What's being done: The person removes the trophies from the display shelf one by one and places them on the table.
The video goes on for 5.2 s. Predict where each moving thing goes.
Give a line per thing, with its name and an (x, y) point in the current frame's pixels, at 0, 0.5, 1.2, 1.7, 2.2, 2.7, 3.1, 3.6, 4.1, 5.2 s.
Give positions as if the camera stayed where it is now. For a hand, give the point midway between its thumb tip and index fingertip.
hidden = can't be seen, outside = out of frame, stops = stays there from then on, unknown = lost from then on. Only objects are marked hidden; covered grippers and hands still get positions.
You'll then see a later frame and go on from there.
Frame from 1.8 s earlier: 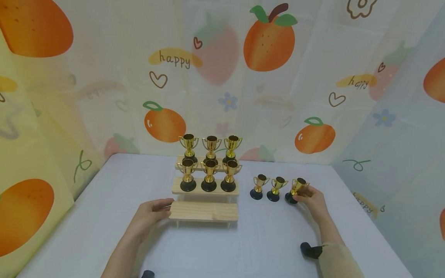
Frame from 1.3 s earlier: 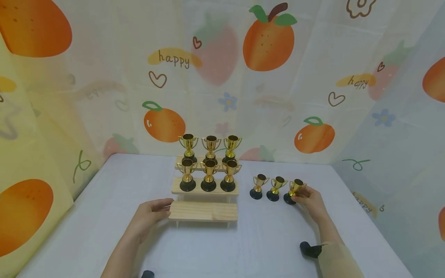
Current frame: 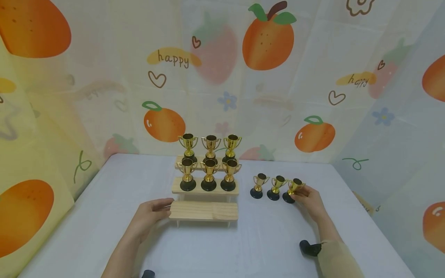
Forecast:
right hand: (286, 191) (290, 190) (300, 178) (292, 170) (262, 177) (239, 178) (230, 177) stops

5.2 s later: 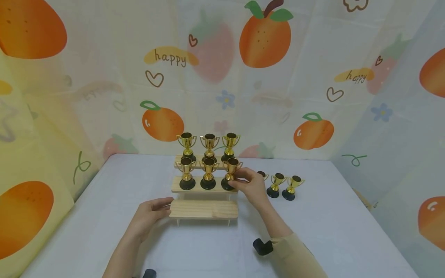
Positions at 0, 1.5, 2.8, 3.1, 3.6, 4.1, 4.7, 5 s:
small gold trophy with black base: (231, 174) (258, 179) (259, 189) (259, 192) (260, 194) stops
right hand: (226, 177) (252, 182) (255, 193) (256, 194) (256, 195) (256, 196) stops

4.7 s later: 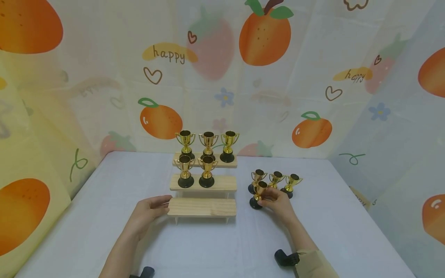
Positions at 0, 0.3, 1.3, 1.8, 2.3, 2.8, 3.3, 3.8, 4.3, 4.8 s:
right hand: (255, 196) (255, 198) (255, 198) (255, 195) (258, 188) (259, 183) (248, 177) (228, 177) (216, 176) (208, 174)

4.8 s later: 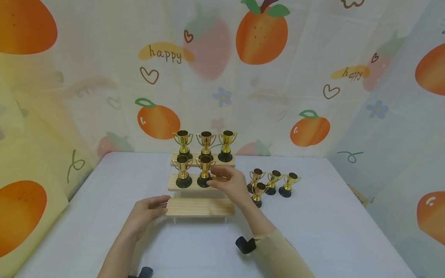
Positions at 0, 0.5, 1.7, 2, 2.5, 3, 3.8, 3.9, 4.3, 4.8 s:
small gold trophy with black base: (205, 171) (205, 171) (206, 171) (206, 171) (211, 173) (216, 173) (236, 169) (239, 169) (255, 165) (268, 165)
right hand: (206, 174) (201, 173) (201, 174) (202, 174) (206, 176) (212, 177) (231, 172) (234, 171) (249, 169) (262, 168)

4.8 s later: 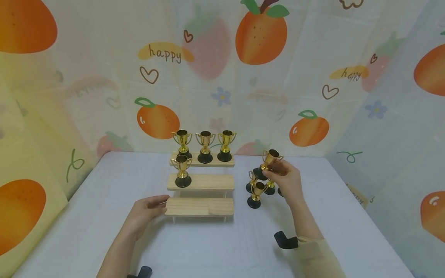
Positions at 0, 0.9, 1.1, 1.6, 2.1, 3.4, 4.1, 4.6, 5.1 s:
small gold trophy with black base: (267, 164) (284, 172) (283, 174) (281, 180) (274, 189) (273, 195) stops
right hand: (261, 168) (277, 174) (276, 177) (275, 184) (270, 191) (270, 198) stops

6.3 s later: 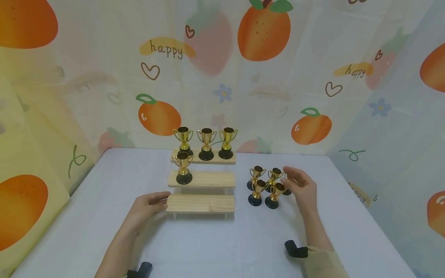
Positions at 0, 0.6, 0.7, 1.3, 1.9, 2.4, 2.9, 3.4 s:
right hand: (278, 172) (241, 177) (234, 177) (197, 175) (185, 169) (182, 168) stops

